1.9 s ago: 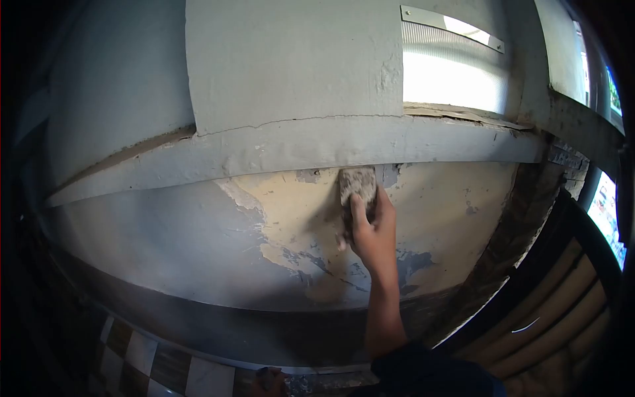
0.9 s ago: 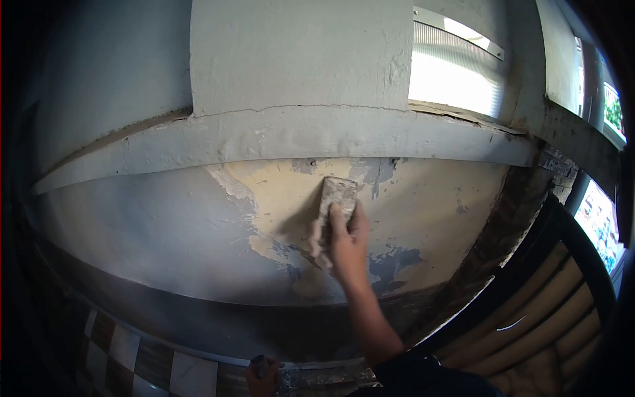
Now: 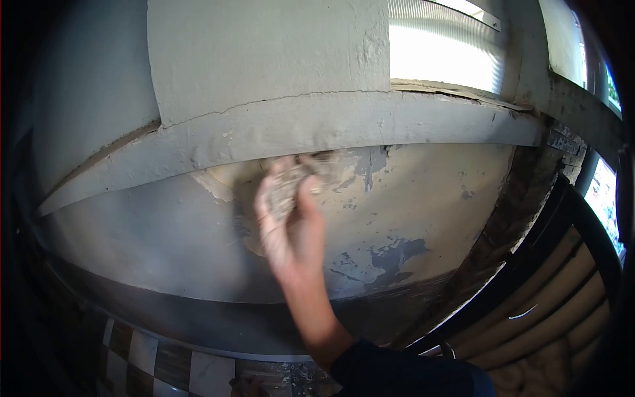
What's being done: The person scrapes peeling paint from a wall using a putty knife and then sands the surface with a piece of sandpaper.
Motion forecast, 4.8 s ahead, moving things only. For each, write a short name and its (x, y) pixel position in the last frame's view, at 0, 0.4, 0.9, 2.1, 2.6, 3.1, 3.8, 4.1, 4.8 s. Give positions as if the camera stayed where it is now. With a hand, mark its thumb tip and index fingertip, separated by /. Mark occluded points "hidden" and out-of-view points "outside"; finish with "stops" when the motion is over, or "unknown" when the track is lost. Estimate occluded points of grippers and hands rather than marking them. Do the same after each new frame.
paint-crusted metal scraper blade: (297, 183) (307, 188) (300, 193) (325, 262) (367, 210) (361, 200) (360, 200) (360, 197) (367, 193)
folded piece of sandpaper: hidden hidden hidden (252, 379) (310, 367) (311, 371) (305, 380) (310, 376) (304, 387)
left hand: (255, 374)/(249, 374) (261, 381)/(253, 382) (249, 387)/(247, 390) (265, 375)/(260, 374) (328, 366)/(324, 359) (323, 366)/(319, 363) (320, 373)/(318, 375) (319, 370)/(318, 373) (314, 380)/(299, 378)
right hand: (326, 176)/(308, 154) (318, 183)/(300, 168) (307, 185)/(292, 167) (326, 264)/(326, 257) (363, 215)/(371, 192) (362, 196)/(363, 179) (361, 196)/(361, 181) (358, 199)/(357, 186) (367, 191)/(369, 172)

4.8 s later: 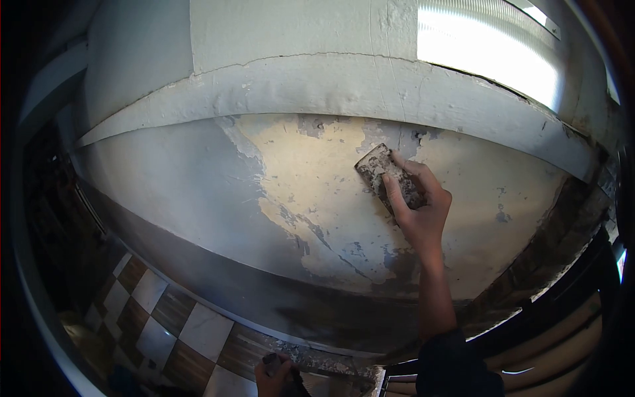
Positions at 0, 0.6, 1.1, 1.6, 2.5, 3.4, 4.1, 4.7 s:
paint-crusted metal scraper blade: (388, 180) (392, 182) (395, 191) (401, 194) (423, 197) (440, 322) (418, 358) (393, 308)
folded piece of sandpaper: (272, 364) (291, 356) (276, 355) (273, 352) (254, 319) (253, 235) stops
left hand: (285, 361)/(272, 355) (305, 358)/(302, 353) (291, 354)/(287, 351) (287, 351)/(283, 347) (270, 318)/(258, 297) (270, 233)/(248, 203) stops
right hand: (388, 177)/(395, 157) (392, 180)/(399, 159) (399, 189)/(409, 170) (401, 191)/(414, 179) (426, 198)/(443, 176) (443, 319)/(454, 309) (419, 356)/(433, 346) (394, 307)/(410, 301)

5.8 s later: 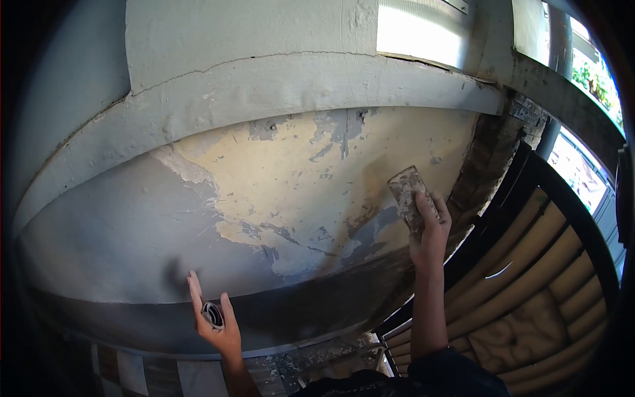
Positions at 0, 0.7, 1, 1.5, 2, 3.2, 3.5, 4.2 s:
paint-crusted metal scraper blade: (412, 199) (391, 162) (365, 157) (348, 151) (376, 152) (325, 138) (348, 150) (339, 149)
folded piece of sandpaper: (213, 316) (251, 369) (253, 375) (251, 378) (251, 381) (255, 379) (249, 391) (254, 396)
left hand: (223, 298)/(191, 278) (255, 356)/(234, 340) (259, 365)/(235, 349) (256, 369)/(239, 351) (256, 372)/(237, 353) (267, 372)/(247, 355) (261, 381)/(239, 364) (260, 390)/(240, 373)
right hand: (417, 197)/(419, 191) (386, 150)/(389, 139) (365, 146)/(368, 136) (357, 143)/(359, 134) (370, 141)/(371, 131) (340, 128)/(342, 120) (348, 139)/(349, 127) (341, 137)/(343, 130)

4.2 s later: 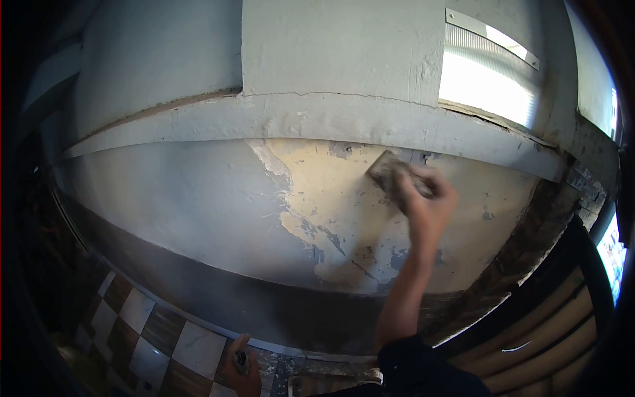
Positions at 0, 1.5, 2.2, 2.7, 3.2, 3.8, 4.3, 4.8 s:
paint-crusted metal scraper blade: (397, 181) (363, 190) (346, 201) (326, 341) (370, 344) (360, 357) (360, 221) (355, 185)
folded piece of sandpaper: (241, 362) (237, 369) (248, 368) (292, 354) (339, 346) (341, 357) (283, 359) (269, 358)
left hand: (250, 359)/(243, 339) (242, 361)/(236, 348) (255, 360)/(244, 346) (307, 353)/(300, 344) (352, 345)/(347, 339) (348, 352)/(347, 341) (290, 353)/(287, 342) (265, 356)/(263, 345)
right hand: (401, 172)/(404, 166) (360, 180)/(363, 175) (347, 200)/(349, 196) (322, 342)/(319, 334) (383, 343)/(375, 339) (366, 366)/(365, 365) (360, 214)/(346, 223) (372, 174)/(350, 175)

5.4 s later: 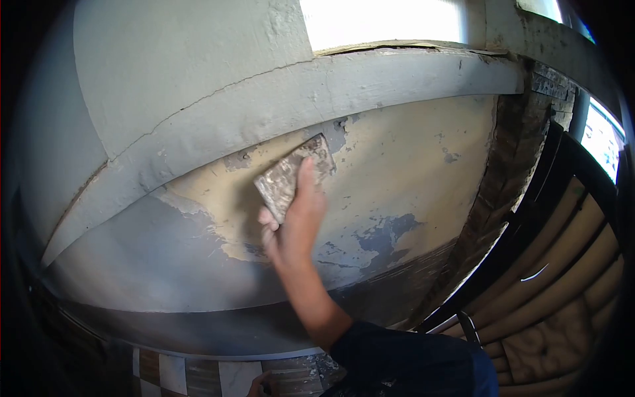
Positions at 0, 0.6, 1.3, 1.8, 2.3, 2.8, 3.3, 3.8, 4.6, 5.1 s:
paint-crusted metal scraper blade: (295, 177) (270, 207) (278, 205) (255, 357) (278, 348) (234, 266) (245, 267) (242, 267) (234, 267) (236, 266)
folded piece of sandpaper: (266, 390) (261, 390) (261, 395) outside (254, 367) (248, 360) (247, 369) (249, 372) stops
left hand: (272, 382)/(265, 373) (270, 382)/(262, 376) (266, 387)/(259, 381) (255, 388)/(245, 377) (267, 357)/(265, 356) (254, 351)/(252, 346) (254, 359)/(253, 356) (255, 363)/(253, 361) (256, 364)/(253, 363) (260, 366)/(257, 363)
right hand: (302, 162)/(274, 171) (295, 182)/(268, 192) (307, 175)/(284, 182) (258, 363)/(269, 361) (281, 357)/(275, 350) (239, 264)/(226, 257) (241, 268)/(226, 259) (241, 267)/(228, 259) (234, 264)/(223, 260) (235, 264)/(223, 259)

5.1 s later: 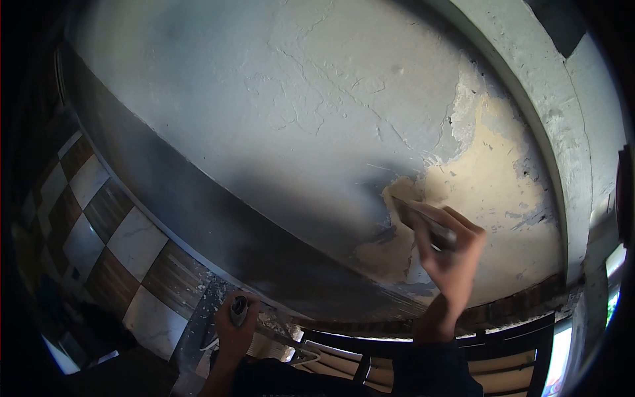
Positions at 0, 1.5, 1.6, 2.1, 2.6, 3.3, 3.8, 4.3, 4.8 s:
paint-crusted metal scraper blade: (425, 222) (420, 208) (445, 224) (400, 254) (411, 257) (411, 241) stops
folded piece of sandpaper: (238, 310) (234, 311) (237, 310) (302, 301) (359, 243) (393, 274) (397, 280) (388, 280) (391, 281)
left hand: (253, 306)/(253, 303) (249, 307)/(248, 303) (252, 306)/(251, 302) (321, 294)/(321, 287) (391, 245)/(385, 238) (399, 267)/(398, 235) (389, 277)/(400, 240) stops
right hand: (418, 216)/(418, 201) (428, 212)/(429, 197) (427, 217)/(429, 200) (396, 258)/(402, 244) (410, 260)/(418, 242) (414, 239)/(421, 223) stops

